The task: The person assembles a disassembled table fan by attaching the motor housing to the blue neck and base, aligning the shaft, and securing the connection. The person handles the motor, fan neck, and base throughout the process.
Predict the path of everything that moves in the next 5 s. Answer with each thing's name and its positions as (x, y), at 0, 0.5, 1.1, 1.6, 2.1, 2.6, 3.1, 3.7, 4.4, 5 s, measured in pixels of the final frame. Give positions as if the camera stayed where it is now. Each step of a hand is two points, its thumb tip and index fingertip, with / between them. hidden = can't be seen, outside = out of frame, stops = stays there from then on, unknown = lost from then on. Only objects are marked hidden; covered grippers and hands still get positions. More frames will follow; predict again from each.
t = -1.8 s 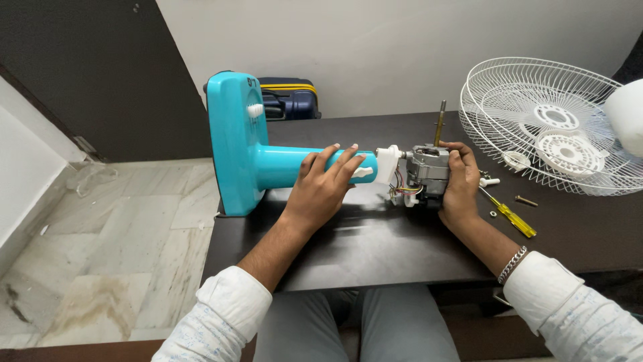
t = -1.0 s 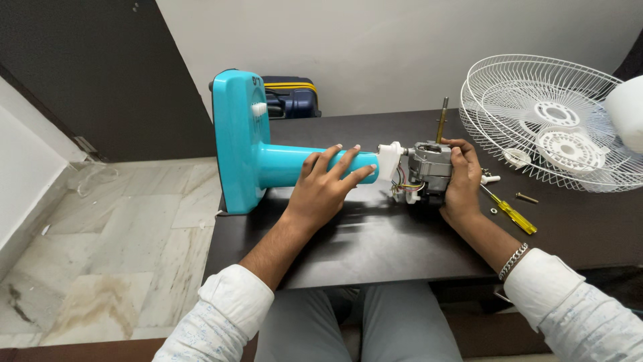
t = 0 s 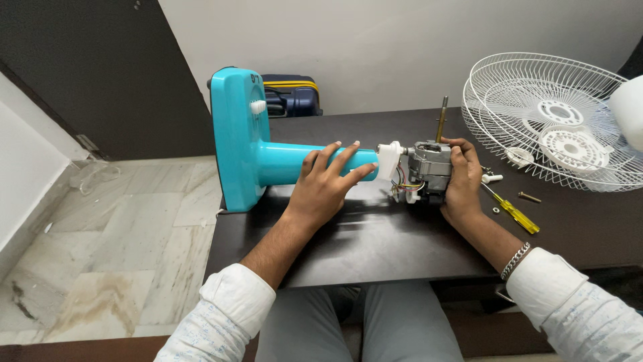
left hand: (345, 175)/(371, 167) (355, 178)/(358, 153) (343, 178)/(365, 177) (351, 179)/(368, 160) (353, 183)/(364, 159) (354, 184)/(354, 150) (344, 181)/(364, 181) (341, 178)/(365, 177) (340, 177)/(369, 175) (354, 178)/(351, 171)

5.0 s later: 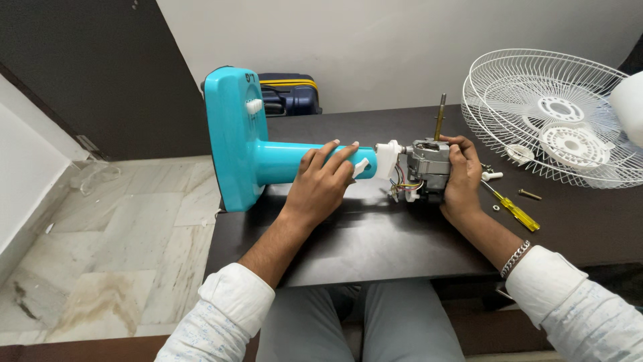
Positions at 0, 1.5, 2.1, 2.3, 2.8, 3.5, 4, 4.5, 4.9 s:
left hand: (352, 177)/(349, 170) (341, 172)/(367, 160) (353, 180)/(349, 166) (345, 176)/(360, 164) (347, 174)/(359, 166) (341, 177)/(350, 182) (350, 178)/(345, 170) (351, 176)/(347, 175) (339, 174)/(369, 169)

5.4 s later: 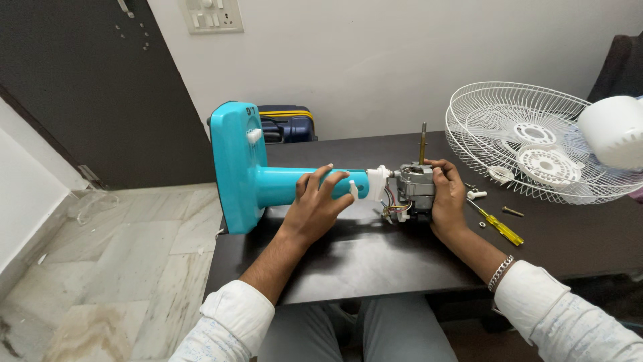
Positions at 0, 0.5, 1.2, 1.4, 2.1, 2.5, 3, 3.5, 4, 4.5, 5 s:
left hand: (336, 196)/(350, 197) (345, 198)/(339, 190) (341, 197)/(336, 187) (337, 193)/(347, 190) (345, 197)/(347, 195) (341, 194)/(356, 187) (344, 199)/(352, 201) (342, 196)/(357, 186) (344, 196)/(359, 196) (340, 198)/(348, 201) (343, 195)/(355, 187)

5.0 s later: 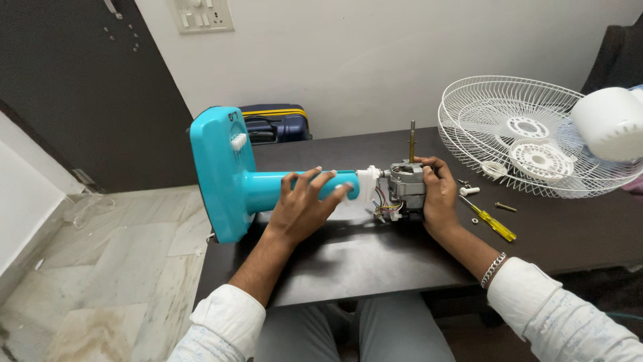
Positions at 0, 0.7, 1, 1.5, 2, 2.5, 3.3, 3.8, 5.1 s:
left hand: (333, 194)/(345, 187) (333, 193)/(344, 187) (331, 196)/(340, 199) (330, 195)/(344, 197) (335, 195)/(347, 188) (340, 203)/(342, 186) (339, 202)/(340, 181) (341, 204)/(339, 178) (337, 200)/(337, 176)
right hand: (427, 169)/(423, 165) (430, 168)/(425, 164) (430, 166)/(425, 163) (431, 167)/(427, 162) (430, 167)/(427, 163) (431, 166)/(427, 162) (429, 166)/(425, 163) (422, 167)/(417, 165) (498, 208)/(501, 195)

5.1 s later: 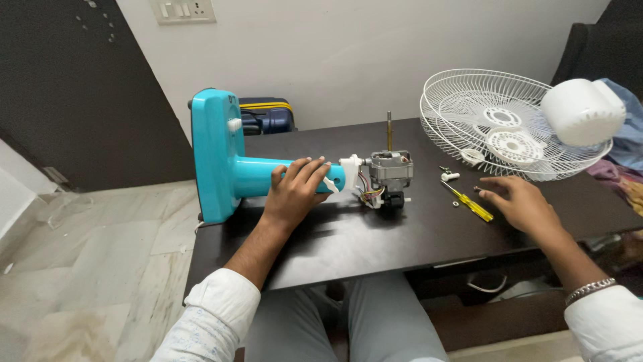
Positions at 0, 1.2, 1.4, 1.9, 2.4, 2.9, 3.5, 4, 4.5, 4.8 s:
long metal bolt: (480, 190) (359, 199) (341, 190) (340, 184) hidden hidden hidden hidden hidden hidden
right hand: (479, 194)/(481, 182) (366, 206)/(370, 201) (346, 198)/(352, 194) (344, 189)/(351, 187) (345, 192)/(347, 185) (343, 185)/(348, 177) (381, 167)/(425, 133) (360, 198)/(366, 170) (344, 204)/(357, 187) (368, 190)/(400, 140)

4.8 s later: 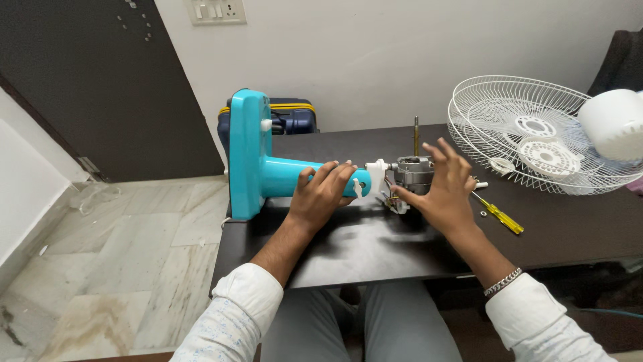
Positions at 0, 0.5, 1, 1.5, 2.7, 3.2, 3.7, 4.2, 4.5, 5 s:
left hand: (353, 192)/(351, 167) (353, 192)/(349, 168) (354, 195)/(347, 165) (353, 194)/(344, 173) (352, 189)/(343, 178) (356, 194)/(346, 171) (354, 192)/(345, 172) (357, 192)/(343, 176) stops
right hand: (391, 194)/(426, 146) (378, 209)/(397, 163) (362, 205)/(354, 184) (355, 217)/(367, 185) (340, 236)/(350, 224) (352, 207)/(357, 185) (355, 197)/(362, 186) (366, 192)/(375, 187) (359, 207)/(372, 199) (358, 198)/(358, 184)

